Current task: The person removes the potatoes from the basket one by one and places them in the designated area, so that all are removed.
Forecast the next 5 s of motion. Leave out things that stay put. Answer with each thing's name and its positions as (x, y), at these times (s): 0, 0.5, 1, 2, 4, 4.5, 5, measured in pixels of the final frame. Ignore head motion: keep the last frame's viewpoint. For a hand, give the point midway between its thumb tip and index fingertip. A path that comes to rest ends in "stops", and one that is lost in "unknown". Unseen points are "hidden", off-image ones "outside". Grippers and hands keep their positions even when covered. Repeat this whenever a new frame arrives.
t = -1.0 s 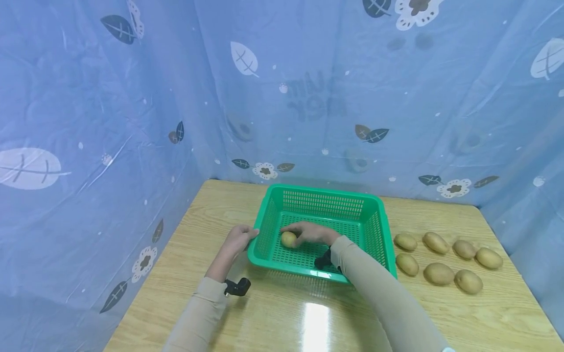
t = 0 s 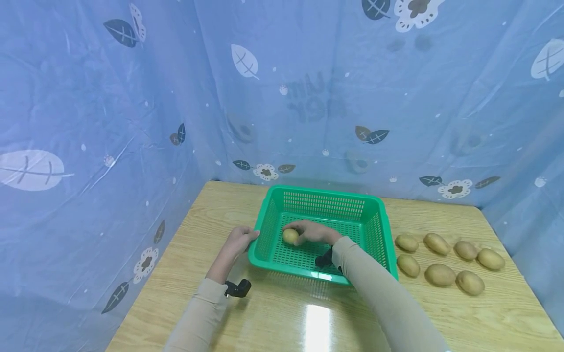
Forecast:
small yellow potato: (291, 237) (293, 230) (294, 221) (333, 198) hidden hidden (493, 282)
right hand: (289, 237) (292, 230) (292, 221) (333, 197) unknown

